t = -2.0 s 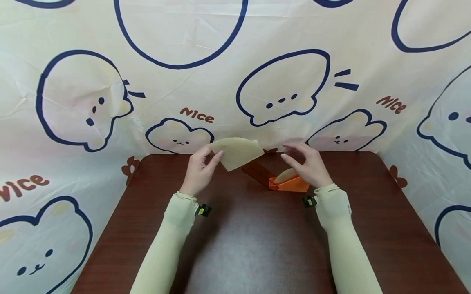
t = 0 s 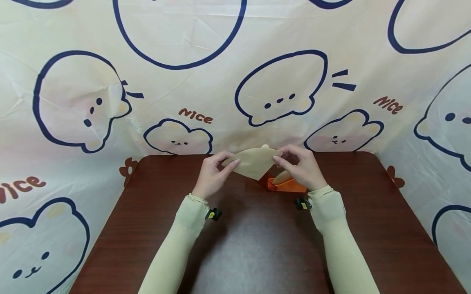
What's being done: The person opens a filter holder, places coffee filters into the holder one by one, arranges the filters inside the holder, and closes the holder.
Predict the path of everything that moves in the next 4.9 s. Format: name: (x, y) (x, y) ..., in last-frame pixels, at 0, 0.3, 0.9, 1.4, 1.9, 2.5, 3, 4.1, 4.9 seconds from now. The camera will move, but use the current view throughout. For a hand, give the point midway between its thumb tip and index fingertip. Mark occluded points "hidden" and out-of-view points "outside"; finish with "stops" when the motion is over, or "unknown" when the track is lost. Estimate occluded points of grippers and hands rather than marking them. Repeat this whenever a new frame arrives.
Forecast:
beige paper coffee filter: (255, 161) (257, 162) (266, 162) (276, 160) (287, 159) (293, 164) (294, 165) (295, 167) (294, 170)
left hand: (235, 161) (237, 163) (246, 167) (256, 162) (268, 162) (276, 168) (276, 169) (276, 175) (279, 177)
right hand: (270, 158) (271, 158) (277, 154) (286, 152) (297, 150) (303, 154) (304, 157) (302, 162) (300, 166)

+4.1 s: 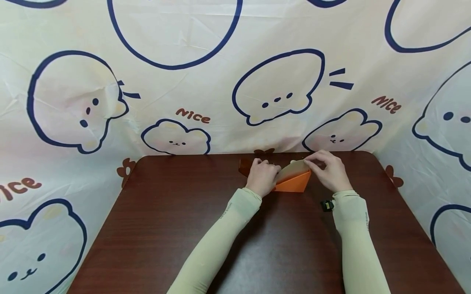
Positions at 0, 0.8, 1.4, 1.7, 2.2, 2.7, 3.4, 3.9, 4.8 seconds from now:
left hand: (274, 175) (277, 177) (276, 176) (276, 176) (275, 171) (246, 162) (254, 163) (273, 164) (291, 169)

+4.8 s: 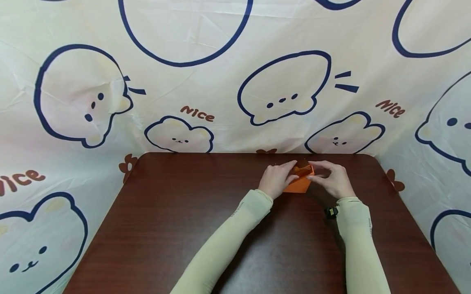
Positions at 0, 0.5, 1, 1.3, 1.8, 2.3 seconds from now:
orange filter holder with lid: (296, 183) (297, 183) (298, 183) (299, 183) (292, 182) (273, 182)
left hand: (294, 169) (295, 171) (296, 172) (294, 173) (282, 176) (264, 178)
right hand: (304, 170) (306, 171) (304, 172) (303, 168) (299, 168) (279, 170)

